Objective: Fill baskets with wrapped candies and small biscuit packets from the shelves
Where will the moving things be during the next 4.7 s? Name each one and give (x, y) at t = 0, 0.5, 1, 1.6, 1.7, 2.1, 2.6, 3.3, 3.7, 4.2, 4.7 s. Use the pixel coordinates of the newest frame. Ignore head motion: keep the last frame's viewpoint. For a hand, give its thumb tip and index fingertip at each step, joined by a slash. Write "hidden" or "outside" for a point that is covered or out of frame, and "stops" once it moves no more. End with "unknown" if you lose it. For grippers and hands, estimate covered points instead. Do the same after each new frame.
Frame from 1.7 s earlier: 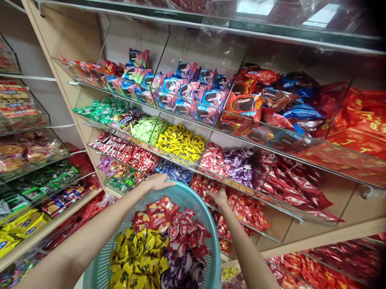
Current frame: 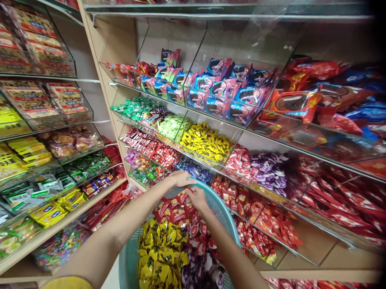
teal plastic basket of candies: (178, 242) (174, 236) (181, 222) (183, 219) (182, 219) (181, 222) (181, 222) (180, 224) (177, 231) (177, 239) (177, 239)
small red biscuit packet: hidden hidden hidden hidden hidden hidden hidden hidden hidden (238, 199) (190, 201)
right hand: (185, 189)/(188, 193) (194, 187)/(194, 186) unknown

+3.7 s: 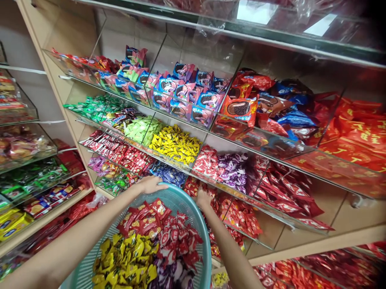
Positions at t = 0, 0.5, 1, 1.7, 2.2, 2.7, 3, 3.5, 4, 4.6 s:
teal plastic basket of candies: (144, 245) (143, 254) (144, 253) (143, 251) (142, 252) (142, 251) (143, 252) (143, 254) (143, 259) (143, 261)
small red biscuit packet: hidden (208, 201) (159, 210) (158, 209) hidden hidden hidden hidden hidden hidden
small red biscuit packet: hidden hidden hidden hidden hidden hidden (202, 204) (160, 201) (163, 198) (153, 209)
left hand: (168, 187)/(160, 188) (168, 188)/(161, 187) (169, 188)/(161, 188) (168, 188)/(160, 189) (168, 187)/(161, 188) (168, 187)/(161, 188) (168, 188)/(161, 188) (164, 196)/(164, 195) (166, 190)/(162, 193) (167, 182)/(167, 188)
right hand: (193, 198)/(198, 190) (205, 185)/(204, 185) (158, 216)/(155, 202) (154, 211)/(153, 197) (208, 203)/(213, 200) (212, 198)/(212, 195) (204, 201)/(203, 201) (164, 203)/(163, 200) (173, 198)/(173, 202) (157, 217)/(160, 222)

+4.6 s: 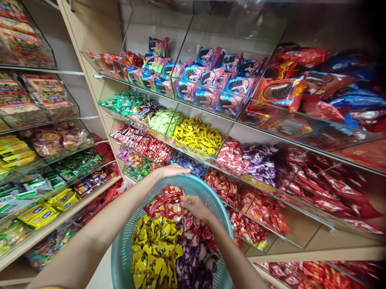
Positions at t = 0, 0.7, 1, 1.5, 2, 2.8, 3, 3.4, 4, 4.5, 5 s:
teal plastic basket of candies: (172, 238) (170, 229) (170, 229) (170, 231) (169, 232) (175, 240) (174, 241) (175, 240) (176, 235) stops
handful of red biscuit packets: hidden hidden hidden hidden (234, 185) (194, 181) (190, 181) (190, 176) (162, 199) (163, 197) (159, 196)
left hand: (190, 171)/(189, 177) (191, 171)/(188, 178) (190, 171)/(188, 178) (191, 172)/(188, 178) (191, 172)/(188, 178) (189, 177)/(185, 181) (190, 179)/(180, 180) (191, 172)/(183, 182) (185, 159)/(183, 177) stops
right hand: (181, 202)/(184, 206) (219, 194)/(226, 194) (222, 193)/(224, 191) (224, 195)/(224, 191) (231, 181)/(233, 178) (203, 185)/(202, 185) (197, 181)/(193, 180) (191, 177)/(191, 177) (163, 206)/(162, 195) (159, 196)/(157, 189) (159, 201)/(157, 190)

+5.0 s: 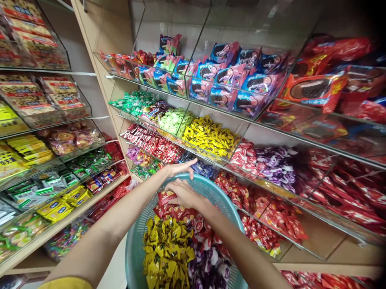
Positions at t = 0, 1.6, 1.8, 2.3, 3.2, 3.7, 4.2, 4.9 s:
teal plastic basket of candies: (186, 237) (183, 218) (184, 216) (187, 214) (183, 221) (182, 224) (184, 235) (182, 235)
small red biscuit packet: hidden hidden hidden hidden hidden hidden (240, 195) (200, 193)
right hand: (169, 202)/(167, 192) (227, 194)/(230, 185) unknown

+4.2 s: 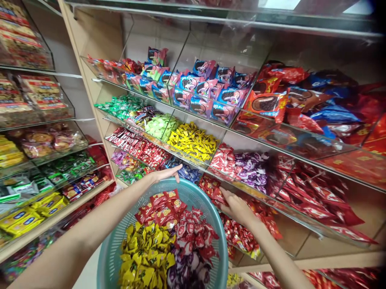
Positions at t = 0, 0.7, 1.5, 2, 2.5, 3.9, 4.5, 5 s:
teal plastic basket of candies: (163, 239) (161, 240) (161, 240) (159, 232) (162, 237) (163, 231) (162, 232) (165, 234)
small red biscuit packet: (221, 198) (184, 197) (185, 195) (187, 197) (187, 199) hidden hidden hidden
handful of red biscuit packets: hidden hidden hidden hidden (225, 199) (189, 186) (184, 191) (188, 191)
left hand: (182, 165)/(179, 183) (181, 165)/(179, 183) (181, 165)/(178, 183) (182, 165)/(179, 181) (182, 165)/(179, 183) (183, 182)/(177, 186) (180, 186)/(178, 186) (182, 182)/(179, 185)
right hand: (222, 203)/(219, 187) (185, 203)/(187, 190) (182, 199)/(189, 197) unknown

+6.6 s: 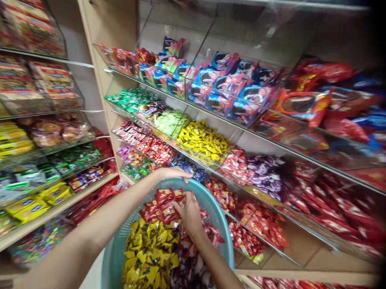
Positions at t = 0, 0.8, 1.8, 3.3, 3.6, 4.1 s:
teal plastic basket of candies: (168, 240) (170, 223) (170, 229) (170, 245) stops
left hand: (194, 176)/(189, 183) (196, 174)/(191, 181) (196, 176)/(191, 183) (191, 184)/(186, 183) (192, 185)/(186, 185) (195, 180)/(190, 185)
right hand: (179, 201)/(184, 198) (229, 197)/(231, 188) unknown

